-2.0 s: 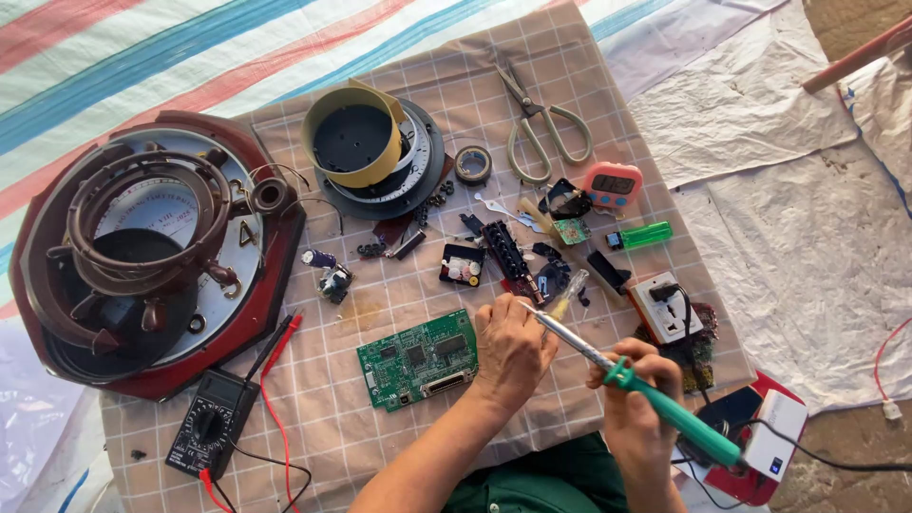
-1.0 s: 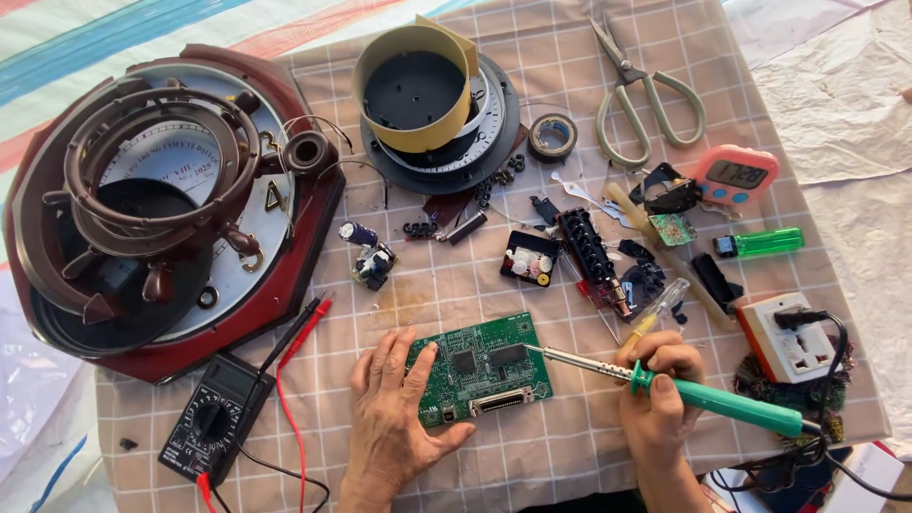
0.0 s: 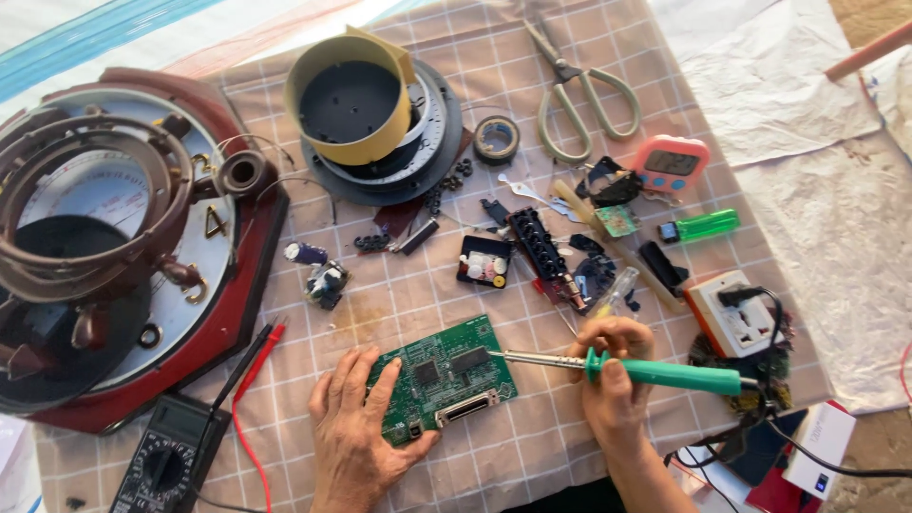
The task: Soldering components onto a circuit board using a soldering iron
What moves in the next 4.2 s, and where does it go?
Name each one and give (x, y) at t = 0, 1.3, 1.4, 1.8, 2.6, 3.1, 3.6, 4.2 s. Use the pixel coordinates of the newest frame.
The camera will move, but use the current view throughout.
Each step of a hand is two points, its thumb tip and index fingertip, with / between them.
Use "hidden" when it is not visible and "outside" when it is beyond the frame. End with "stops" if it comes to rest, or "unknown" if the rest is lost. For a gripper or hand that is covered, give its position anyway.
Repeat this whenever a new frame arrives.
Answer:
green-handled soldering iron: (627, 370) (619, 378) (625, 379) (623, 377) (619, 388) (613, 391) (608, 395) (604, 397)
right hand: (611, 363)/(609, 335) (598, 375)/(589, 363) (606, 376)/(595, 364) (607, 375)/(599, 362) (602, 385)/(592, 374) (595, 388)/(586, 375) (584, 389)/(577, 383) (578, 395)/(573, 392)

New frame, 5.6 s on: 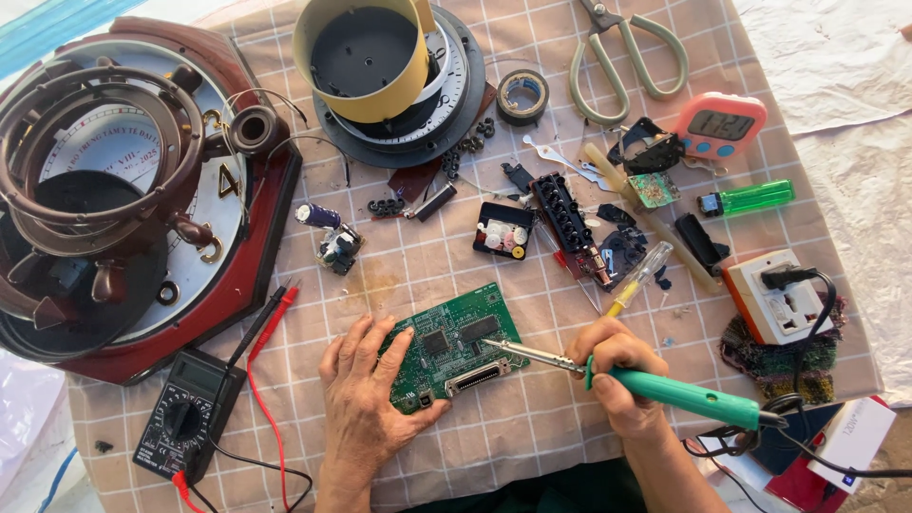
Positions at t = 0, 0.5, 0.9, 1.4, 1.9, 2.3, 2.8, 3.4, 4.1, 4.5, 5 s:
left hand: (448, 396)/(409, 334) (447, 394)/(408, 334) (449, 394)/(408, 332) (448, 395)/(405, 332) (447, 403)/(404, 335) (447, 401)/(402, 337) (444, 406)/(393, 335) stops

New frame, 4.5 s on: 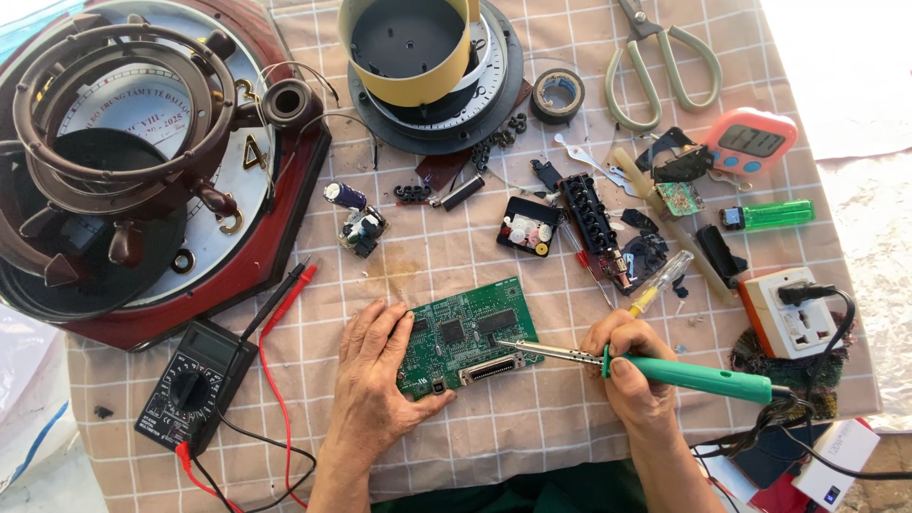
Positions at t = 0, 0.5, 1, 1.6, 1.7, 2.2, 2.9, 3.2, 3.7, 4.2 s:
green-handled soldering iron: (643, 368) (642, 368) (645, 368) (645, 368) (643, 368) (643, 373) (645, 374) (626, 369) stops
right hand: (616, 362)/(615, 362) (615, 361)/(614, 361) (617, 361)/(616, 361) (617, 363)/(616, 364) (616, 363)/(615, 363) (614, 366)/(614, 369) (614, 367)/(614, 366) (599, 366)/(600, 354) (592, 366)/(594, 360) (590, 369)/(594, 369)

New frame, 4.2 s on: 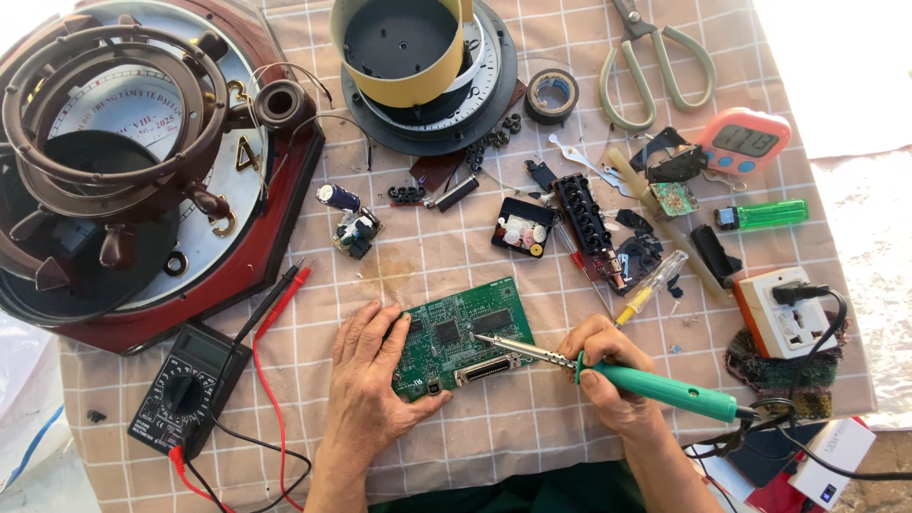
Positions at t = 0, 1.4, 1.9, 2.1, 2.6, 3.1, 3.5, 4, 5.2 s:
green-handled soldering iron: (614, 376) (616, 380) (596, 379) (595, 379) (592, 387) (603, 376) (590, 382) (589, 384) (605, 385)
right hand: (583, 372)/(588, 372) (583, 377)/(588, 375) (571, 385)/(571, 370) (569, 385)/(570, 374) (563, 390)/(567, 389) (576, 378)/(580, 370) (561, 382)/(566, 377) (560, 384)/(566, 382) (572, 378)/(579, 378)

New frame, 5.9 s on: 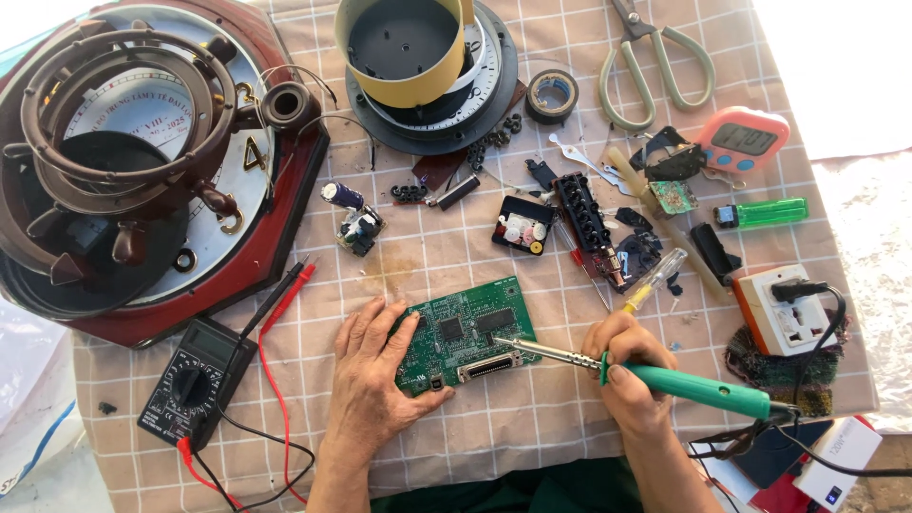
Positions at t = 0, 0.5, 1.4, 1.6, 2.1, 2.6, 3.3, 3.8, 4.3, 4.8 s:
green-handled soldering iron: (640, 378) (638, 375) (637, 369) (637, 369) (668, 370) (659, 371) (664, 374) (663, 375) (661, 365) (659, 362)
right hand: (612, 371)/(613, 371) (610, 369)/(608, 370) (608, 359)/(608, 363) (607, 359)/(608, 362) (642, 359)/(638, 363) (631, 360)/(627, 364) (634, 364)/(632, 364) (633, 364)/(630, 364) (633, 351)/(631, 356) (631, 349)/(629, 355)

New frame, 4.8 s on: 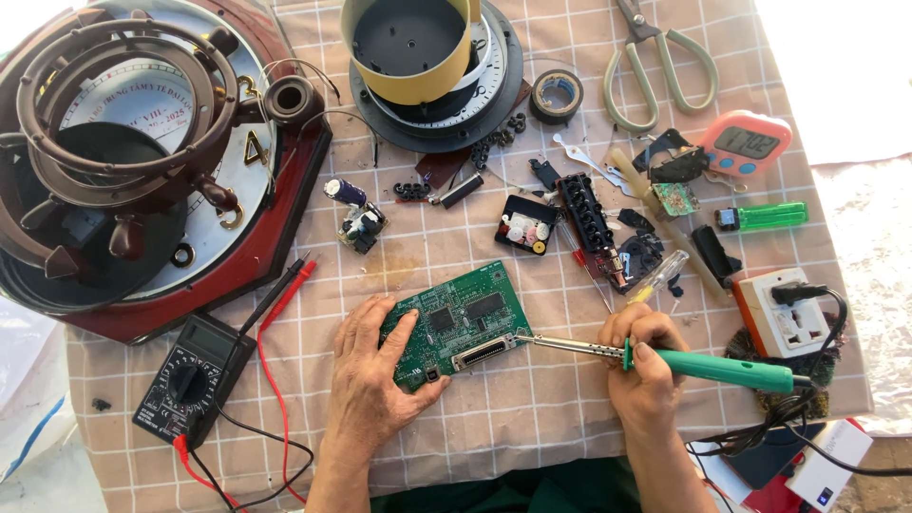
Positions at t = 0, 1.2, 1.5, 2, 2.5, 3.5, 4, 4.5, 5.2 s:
green-handled soldering iron: (664, 361) (666, 365) (659, 357) (655, 344) (671, 344) (665, 416) (642, 428) (661, 431) (566, 446)
large green circuit board: (457, 326) (453, 333) (455, 336) (452, 327) (452, 327) (452, 333) (452, 335) (457, 334) (430, 326)
left hand: (446, 372)/(415, 313) (446, 386)/(412, 326) (446, 392)/(412, 333) (473, 460)/(455, 403) unknown
right hand: (637, 347)/(634, 354) (635, 348)/(636, 355) (630, 341)/(624, 349) (629, 330)/(625, 338) (640, 331)/(640, 340) (640, 400)/(639, 400) (612, 416)/(612, 412) (637, 418)/(630, 414) (547, 443)/(549, 434)

